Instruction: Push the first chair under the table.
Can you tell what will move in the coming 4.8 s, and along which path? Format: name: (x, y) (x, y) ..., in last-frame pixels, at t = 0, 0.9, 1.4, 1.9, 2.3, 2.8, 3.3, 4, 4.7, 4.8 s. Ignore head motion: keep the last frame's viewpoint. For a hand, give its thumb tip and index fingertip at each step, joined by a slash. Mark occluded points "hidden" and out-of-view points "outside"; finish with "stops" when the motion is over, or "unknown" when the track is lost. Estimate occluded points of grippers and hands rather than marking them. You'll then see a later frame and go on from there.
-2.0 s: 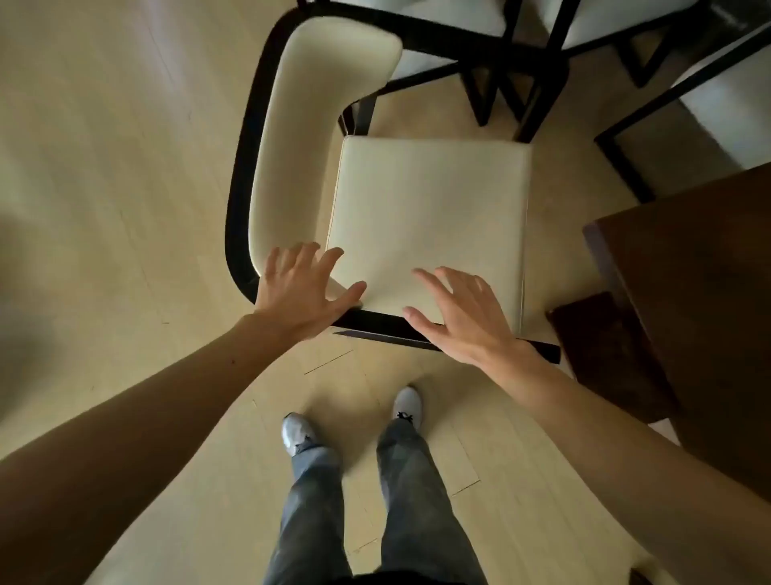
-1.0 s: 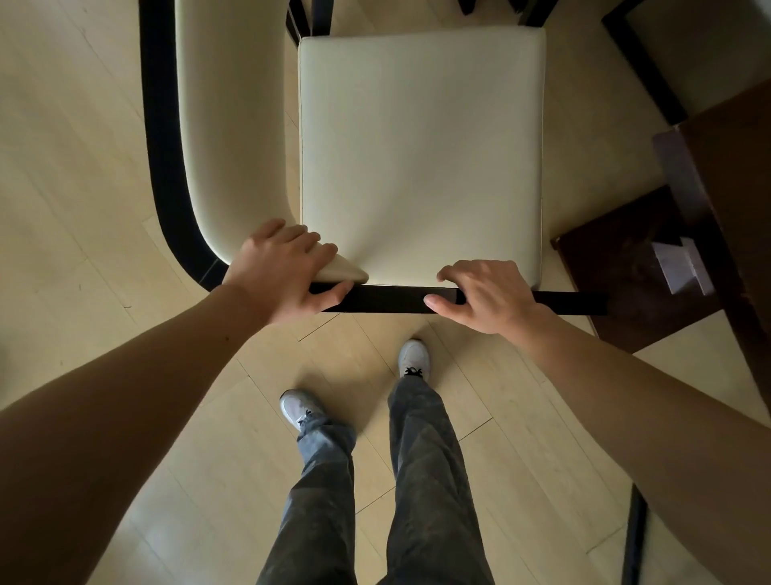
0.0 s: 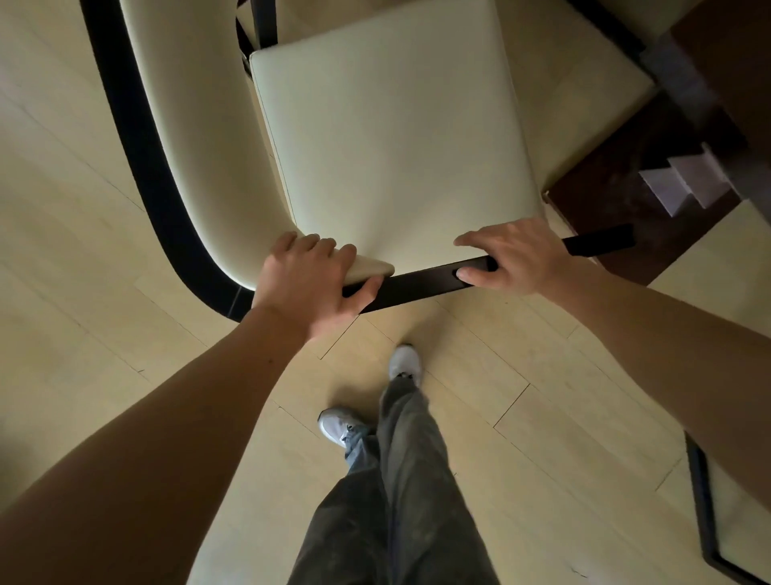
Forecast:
cream armchair with black frame: (361, 151) (354, 174) (356, 235) (373, 267) (378, 263) (376, 214) (371, 135) (384, 43) outside outside
left hand: (371, 277)/(330, 273) (347, 319)/(320, 302) (309, 362)/(293, 332) (292, 356)/(283, 338) (292, 344)/(289, 323) (290, 280)/(285, 268) (290, 197)/(285, 196) (315, 91)/(299, 101) (358, 1)/(346, 25) outside/(353, 16)
right hand: (463, 268)/(456, 233) (441, 313)/(449, 282) (407, 373)/(424, 335) (388, 391)/(412, 356) (389, 386)/(412, 355) (383, 329)/(407, 313) (375, 256)/(399, 256) (386, 163)/(411, 177) (424, 80)/(441, 113) (430, 70)/(446, 104)

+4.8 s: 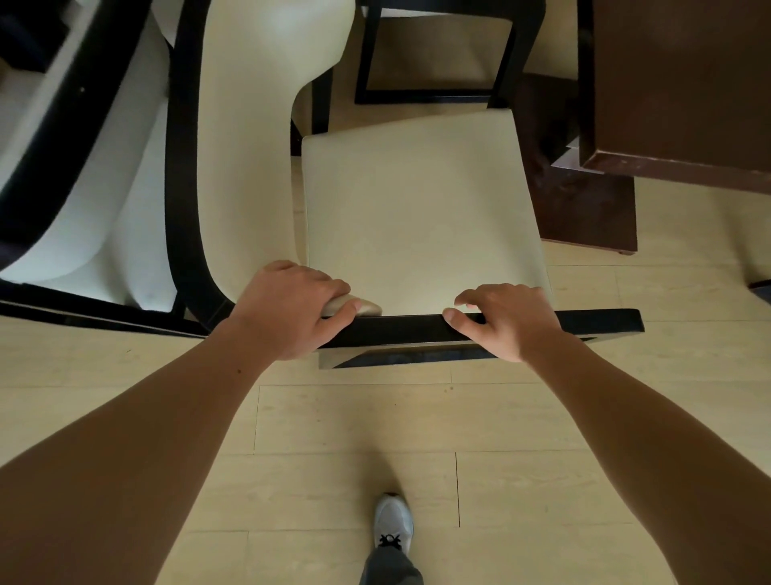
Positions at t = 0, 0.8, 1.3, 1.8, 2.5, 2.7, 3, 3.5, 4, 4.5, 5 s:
cream armchair with black frame: (392, 217) (383, 142) (384, 102) (388, 76) (397, 36) (398, 37) (400, 36) (405, 36) (409, 33) (407, 33) (401, 35)
left hand: (356, 298)/(340, 303) (335, 168)/(328, 184) (333, 103)/(327, 129) (342, 67)/(331, 97) (365, 8)/(351, 45) (365, 9)/(352, 44) (364, 11)/(353, 44) (373, 15)/(358, 45) (376, 15)/(360, 42) (375, 19)/(360, 42) (372, 15)/(353, 46)
right hand: (451, 309)/(450, 293) (418, 188)/(424, 202) (413, 120)/(421, 151) (417, 94)/(428, 126) (436, 37)/(444, 79) (437, 37)/(444, 77) (435, 38)/(443, 79) (449, 34)/(452, 77) (451, 29)/(452, 76) (451, 32)/(453, 76) (445, 38)/(458, 66)

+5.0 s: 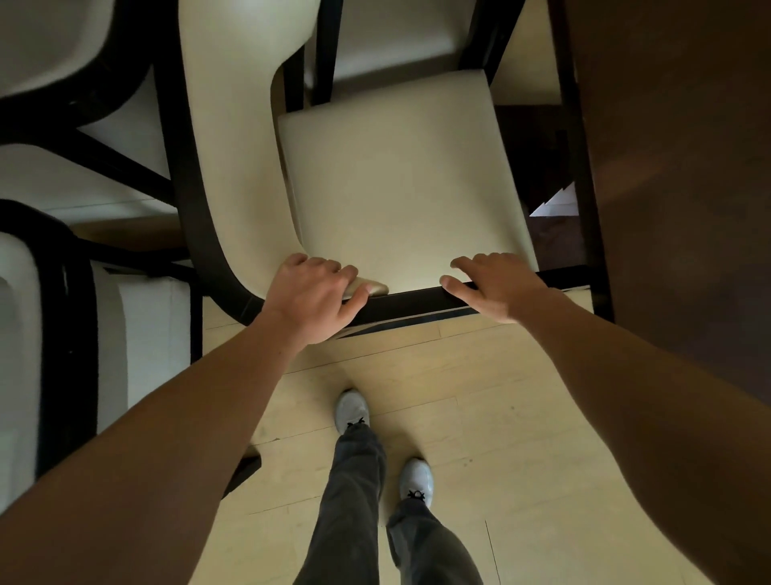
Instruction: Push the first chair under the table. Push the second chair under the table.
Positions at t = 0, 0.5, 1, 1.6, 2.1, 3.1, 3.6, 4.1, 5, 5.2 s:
cream armchair with black frame: (373, 193) (405, 179) (405, 179) (405, 179) hidden hidden hidden hidden hidden hidden
left hand: (364, 283)/(341, 283) (385, 226)/(364, 201) outside unknown
right hand: (445, 277)/(453, 260) (485, 206)/(497, 178) outside unknown

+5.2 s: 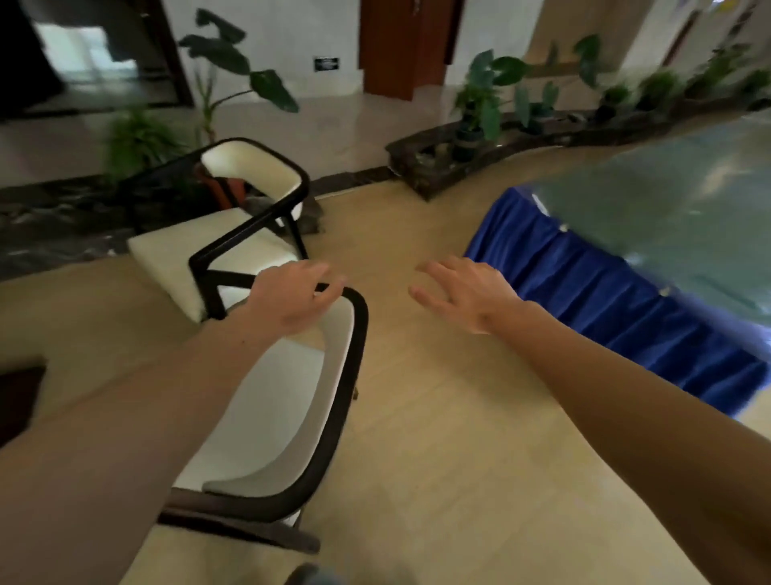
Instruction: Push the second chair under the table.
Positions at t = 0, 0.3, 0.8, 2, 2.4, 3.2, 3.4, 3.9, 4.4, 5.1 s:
light grey armchair with black frame: (265, 410) (265, 410) (265, 410) (265, 410) (244, 408) (249, 405) (245, 406) (251, 413) (268, 423) (280, 429)
left hand: (343, 278)/(328, 277) (321, 283)/(304, 286) (277, 277)/(258, 281) (315, 381)/(295, 404) (325, 398)/(303, 420) (329, 395)/(309, 418) (326, 397)/(307, 421) (348, 386)/(329, 413) (376, 370)/(360, 398) (391, 360)/(376, 390)
right hand: (413, 288)/(419, 266) (377, 281)/(376, 263) (314, 269)/(305, 254) (329, 341)/(310, 338) (337, 358)/(322, 355) (337, 357)/(327, 356) (335, 358)/(324, 358) (350, 350)/(336, 353) (371, 340)/(352, 343) (379, 333)/(356, 341)

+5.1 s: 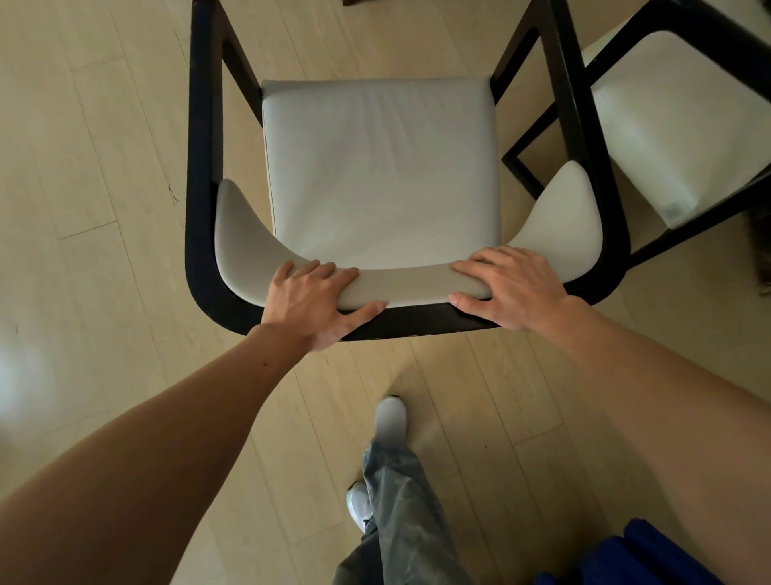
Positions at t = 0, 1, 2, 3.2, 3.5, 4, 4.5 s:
light grey armchair with black frame: (385, 191) (385, 114) outside outside outside outside outside
left hand: (381, 299)/(354, 277) (392, 209)/(364, 205) (410, 41)/(379, 63) outside outside outside outside
right hand: (451, 291)/(457, 261) (460, 201)/(461, 185) (470, 37)/(464, 42) outside outside outside outside

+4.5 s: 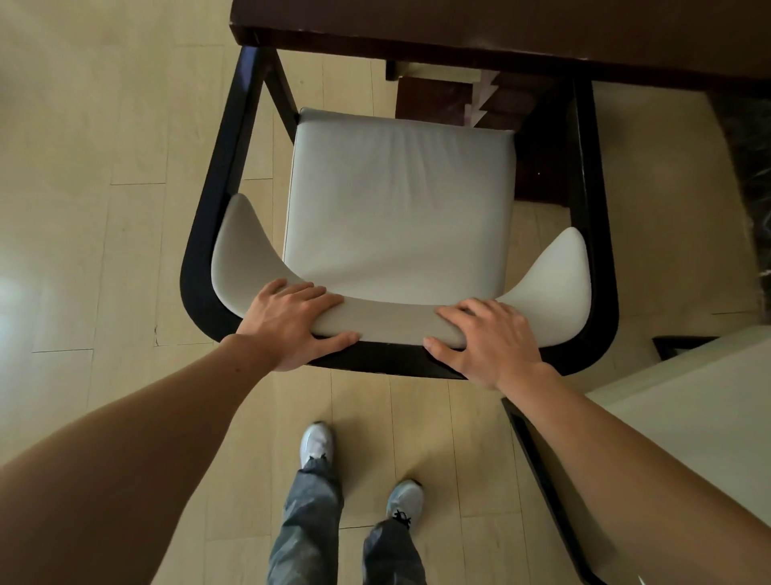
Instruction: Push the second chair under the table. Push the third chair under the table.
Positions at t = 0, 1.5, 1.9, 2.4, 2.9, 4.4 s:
left hand: (354, 332)/(339, 299) (339, 298)/(337, 265) (447, 270)/(413, 232) unknown
right hand: (427, 336)/(441, 310) (418, 309)/(449, 290) (575, 340)/(594, 325) unknown

